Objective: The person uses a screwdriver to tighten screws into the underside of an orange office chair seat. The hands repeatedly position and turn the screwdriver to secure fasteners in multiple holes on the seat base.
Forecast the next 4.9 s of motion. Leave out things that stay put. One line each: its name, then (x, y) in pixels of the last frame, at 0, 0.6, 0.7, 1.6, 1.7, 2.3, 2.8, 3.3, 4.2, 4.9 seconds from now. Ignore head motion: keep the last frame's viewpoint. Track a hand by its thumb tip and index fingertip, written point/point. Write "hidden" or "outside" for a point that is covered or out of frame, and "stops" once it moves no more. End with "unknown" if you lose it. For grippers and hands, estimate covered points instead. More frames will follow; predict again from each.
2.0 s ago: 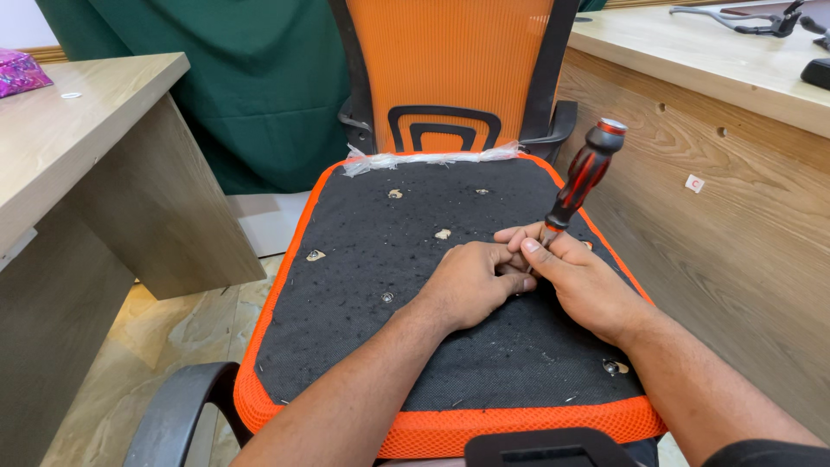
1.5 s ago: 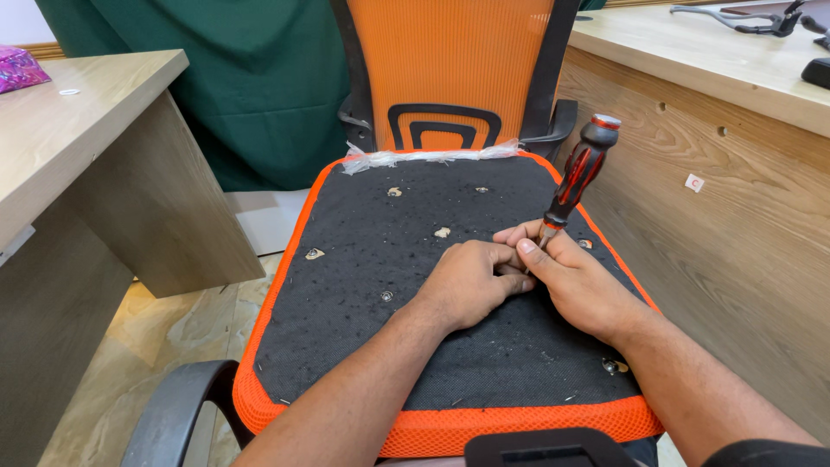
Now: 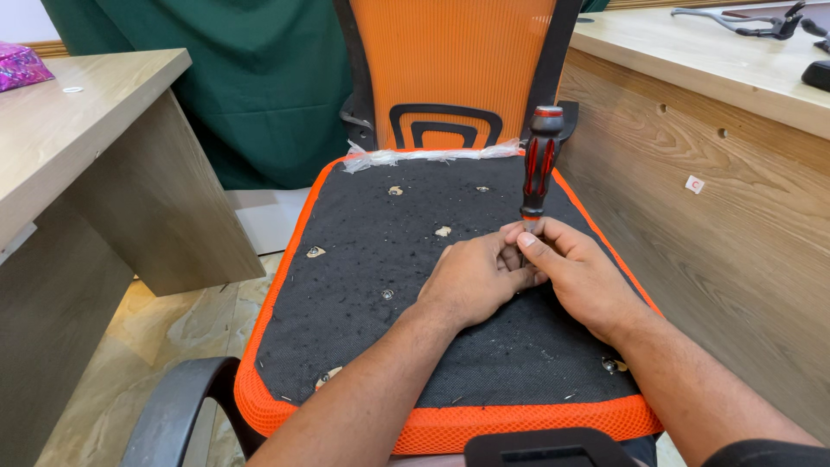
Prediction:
red and black screwdriver: (537, 179) (532, 179) (535, 179) (553, 182) (552, 180) (558, 181) (550, 179) stops
left hand: (533, 282)/(510, 270) (538, 287)/(524, 282) (538, 292)/(517, 286) (535, 291)/(513, 283) (534, 292)/(519, 284) (534, 293)/(512, 293) (535, 290)/(511, 288) (534, 288)/(519, 287) (534, 288)/(509, 285) (535, 287)/(514, 278)

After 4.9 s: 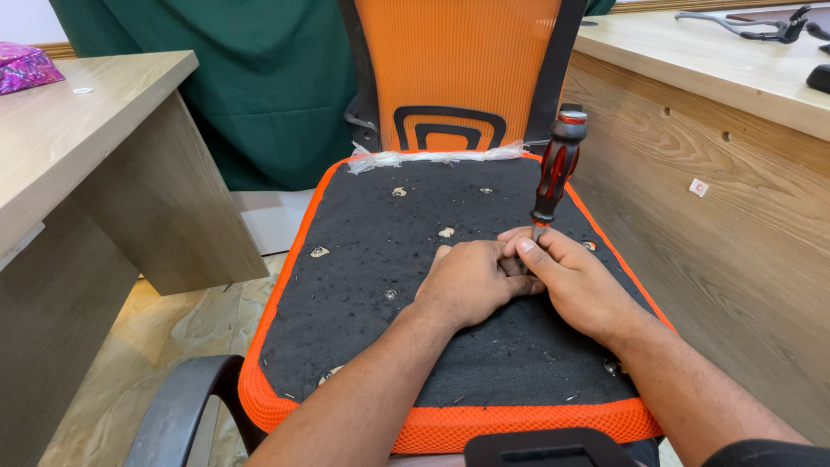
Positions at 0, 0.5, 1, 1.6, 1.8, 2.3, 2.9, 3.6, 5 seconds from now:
red and black screwdriver: (552, 182) (557, 182) (601, 185) (622, 180) (628, 181) (635, 184) (635, 189) (630, 189) (619, 190)
left hand: (539, 287)/(518, 279) (535, 299)/(512, 287) (530, 293)/(510, 285) (530, 293)/(517, 283) (533, 293)/(517, 276) (536, 271)/(505, 267) (501, 291)/(502, 284) (531, 315)/(518, 310) (530, 293)/(528, 288)
right hand: (525, 241)/(505, 254) (529, 237)/(509, 254) (547, 226)/(525, 242) (576, 213)/(553, 230) (581, 211)/(561, 227) (582, 213)/(560, 230) (579, 214)/(558, 231) (577, 215)/(555, 233) (565, 218)/(541, 241)

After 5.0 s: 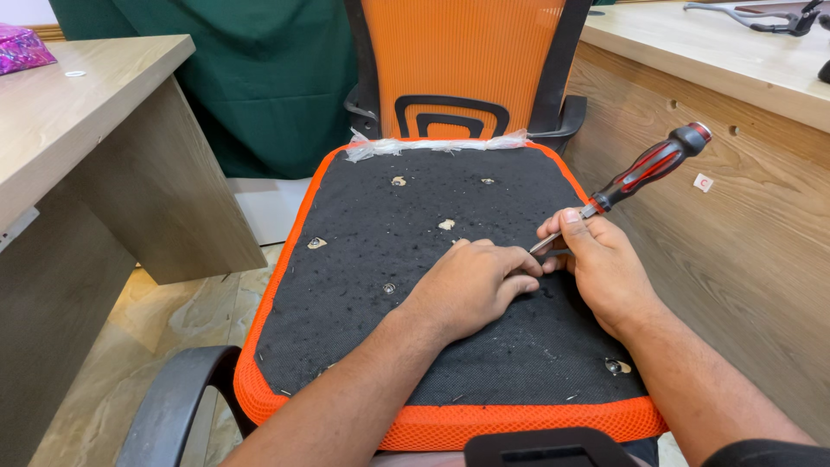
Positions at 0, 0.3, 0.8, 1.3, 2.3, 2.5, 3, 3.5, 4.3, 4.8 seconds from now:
red and black screwdriver: (625, 183) (633, 184) (629, 177) (632, 178) (551, 177) (554, 176) (536, 179) (560, 178) (551, 176) (558, 179)
left hand: (533, 288)/(531, 282) (533, 286)/(535, 275) (541, 289)/(530, 281) (535, 291)/(525, 280) (528, 287)/(518, 250) (525, 290)/(513, 263) (521, 292)/(506, 251) (514, 288)/(491, 244) stops
right hand: (570, 212)/(544, 234) (575, 212)/(548, 231) (574, 212)/(549, 236) (573, 212)/(549, 237) (531, 239)/(515, 247) (524, 245)/(524, 251) (528, 245)/(517, 243) (540, 240)/(520, 237) (524, 236)/(513, 243) (535, 241)/(518, 237)

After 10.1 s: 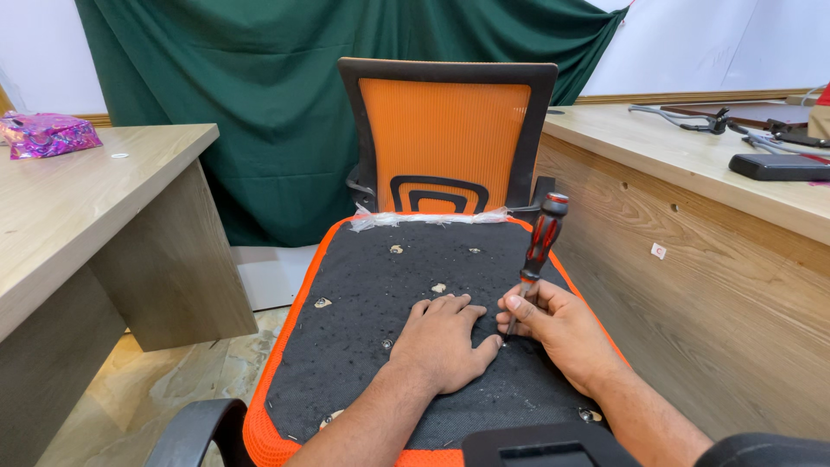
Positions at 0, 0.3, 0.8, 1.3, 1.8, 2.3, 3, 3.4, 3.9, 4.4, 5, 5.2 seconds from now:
red and black screwdriver: (537, 252) (535, 251) (519, 250) (533, 250) (533, 248) (528, 249) (534, 251) (535, 251) (538, 250) (531, 250) (518, 250) (526, 249)

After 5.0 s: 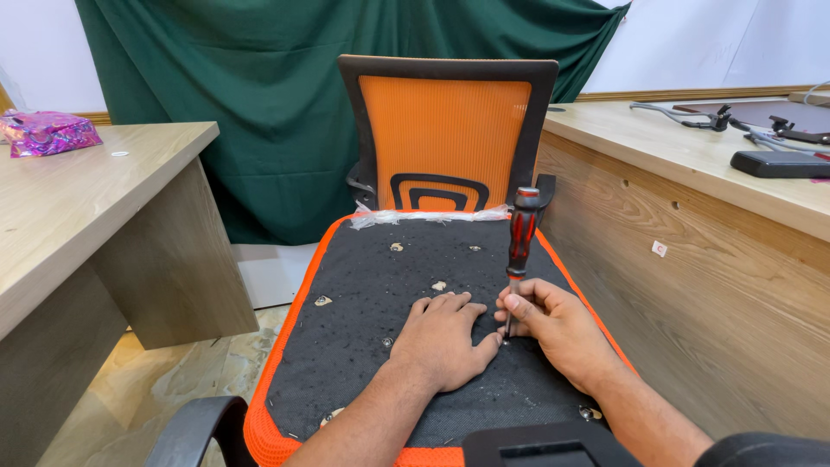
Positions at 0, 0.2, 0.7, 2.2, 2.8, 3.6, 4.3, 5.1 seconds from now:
red and black screwdriver: (519, 248) (527, 247) (528, 247) (543, 251) (526, 249) (526, 247) (529, 248) (517, 249)

